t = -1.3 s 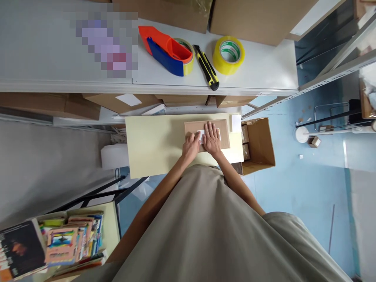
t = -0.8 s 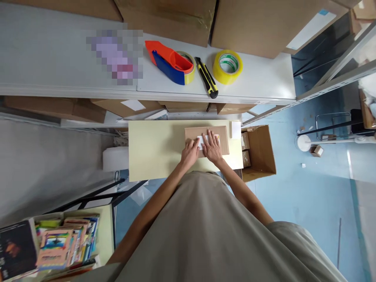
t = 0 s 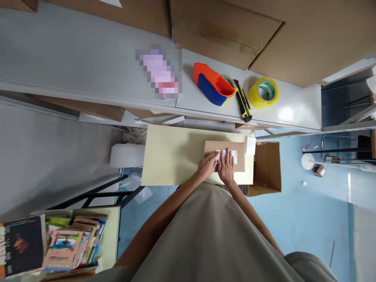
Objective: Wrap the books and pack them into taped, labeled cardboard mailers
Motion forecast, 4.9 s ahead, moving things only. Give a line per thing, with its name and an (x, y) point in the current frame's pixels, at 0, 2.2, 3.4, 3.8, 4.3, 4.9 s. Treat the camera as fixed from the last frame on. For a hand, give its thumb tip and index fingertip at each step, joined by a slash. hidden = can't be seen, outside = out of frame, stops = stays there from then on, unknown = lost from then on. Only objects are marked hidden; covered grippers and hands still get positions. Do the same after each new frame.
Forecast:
small taped cardboard mailer with white label: (224, 156) (226, 176) (291, 180) (288, 179) (294, 187) (290, 241)
left hand: (215, 161)/(219, 152) (207, 170)/(203, 166) (276, 176)/(272, 168) (273, 173)/(269, 166) (279, 185)/(275, 174) (290, 250)/(282, 238)

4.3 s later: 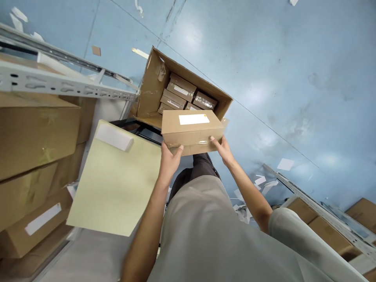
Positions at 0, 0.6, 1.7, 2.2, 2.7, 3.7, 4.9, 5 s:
small taped cardboard mailer with white label: (193, 132) (251, 169) (220, 131) (218, 130) (218, 131) (215, 149) stops
left hand: (182, 146)/(170, 134) (248, 188)/(242, 175) unknown
right hand: (211, 136)/(213, 131) (261, 156)/(268, 147) (224, 126)/(228, 122) (223, 122)/(225, 119) (222, 125)/(222, 118) (147, 265)/(147, 252) outside outside

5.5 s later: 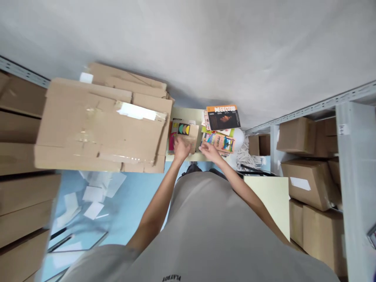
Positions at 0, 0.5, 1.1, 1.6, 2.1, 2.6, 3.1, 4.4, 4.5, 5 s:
tan book with green and yellow half-circle design: (186, 136) (187, 135) (184, 118) (158, 131) (161, 117) (272, 184) (317, 243) (316, 242) (312, 240) (308, 240)
flattened cardboard box with torn white label: (129, 132) (129, 132) (110, 118) (108, 116) (117, 118) outside stops
right hand: (198, 147)/(199, 146) (191, 140)/(193, 141) (186, 123)/(194, 121) (162, 133)/(169, 131) (168, 117)/(173, 119) (290, 202)/(280, 191) (320, 259)/(317, 249) (329, 264)/(311, 245) (331, 269)/(312, 249) (330, 270)/(317, 248)

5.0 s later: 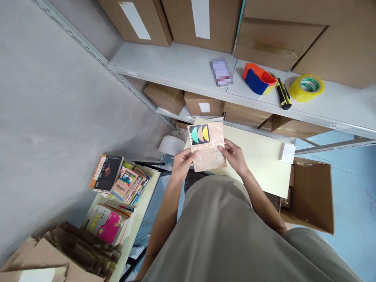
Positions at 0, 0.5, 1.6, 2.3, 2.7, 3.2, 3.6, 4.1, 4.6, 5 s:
tan book with green and yellow half-circle design: (207, 146) (215, 138) (209, 141) (202, 141) (207, 142) (206, 151) (205, 145) (207, 149) (202, 149) (203, 146)
left hand: (201, 152)/(200, 151) (215, 156)/(210, 146) (212, 155)/(208, 147) (202, 149)/(199, 148) (200, 148)/(195, 143) (196, 154)/(195, 151) (195, 154)/(189, 148) (192, 153)/(190, 151) (187, 150)/(188, 153) (191, 153)/(188, 151)
right hand: (220, 146)/(217, 139) (215, 146)/(214, 146) (211, 147)/(209, 146) (210, 145)/(212, 135) (213, 144)/(211, 145) (216, 151)/(212, 146) (219, 148)/(219, 135) (218, 151)/(218, 151) (217, 151)/(214, 154) (216, 147)/(214, 142)

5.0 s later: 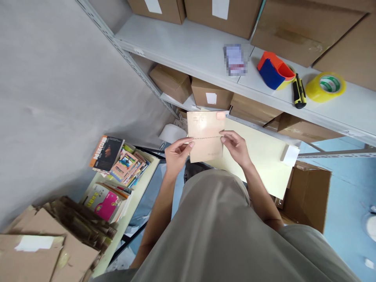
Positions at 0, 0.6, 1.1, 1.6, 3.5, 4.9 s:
tan book with green and yellow half-circle design: (206, 136) (209, 137) (204, 134) (207, 128) stops
white foam wrapping sheet: hidden hidden hidden hidden (195, 145) (170, 134)
left hand: (194, 142)/(190, 140) (197, 142)/(192, 136) (195, 139)/(194, 139) (184, 138)/(185, 137) (182, 146)/(184, 147) (167, 138)/(166, 139)
right hand: (221, 139)/(218, 134) (218, 138)/(214, 136) (207, 130)/(208, 132) (209, 126)/(214, 126) (191, 141)/(194, 141) (168, 131)/(174, 129)

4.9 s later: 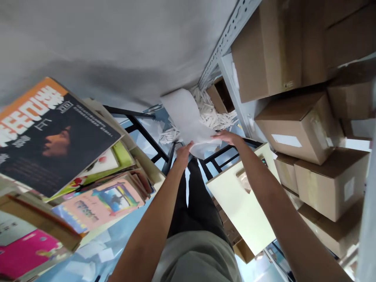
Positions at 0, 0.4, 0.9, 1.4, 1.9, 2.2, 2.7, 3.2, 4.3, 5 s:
tan book with green and yellow half-circle design: (246, 179) (246, 179) (246, 179) (246, 179) (246, 179) (246, 179) (246, 179) hidden (275, 223) (258, 209)
white foam wrapping sheet: (204, 144) (223, 151) outside outside (292, 243) (277, 226) (274, 217) (269, 212) (272, 218) (267, 215)
left hand: (194, 142)/(192, 144) (198, 149)/(197, 151) (262, 226)/(258, 214) outside (280, 249)/(259, 249) (264, 208)/(256, 188) (240, 184)/(241, 174) unknown
right hand: (206, 139)/(213, 139) (225, 129)/(232, 137) outside/(357, 230) outside/(349, 265) (289, 230)/(285, 216) (276, 222)/(275, 213) (249, 186)/(245, 187) (243, 180)/(241, 177) (275, 224)/(265, 222) (268, 224)/(265, 222)

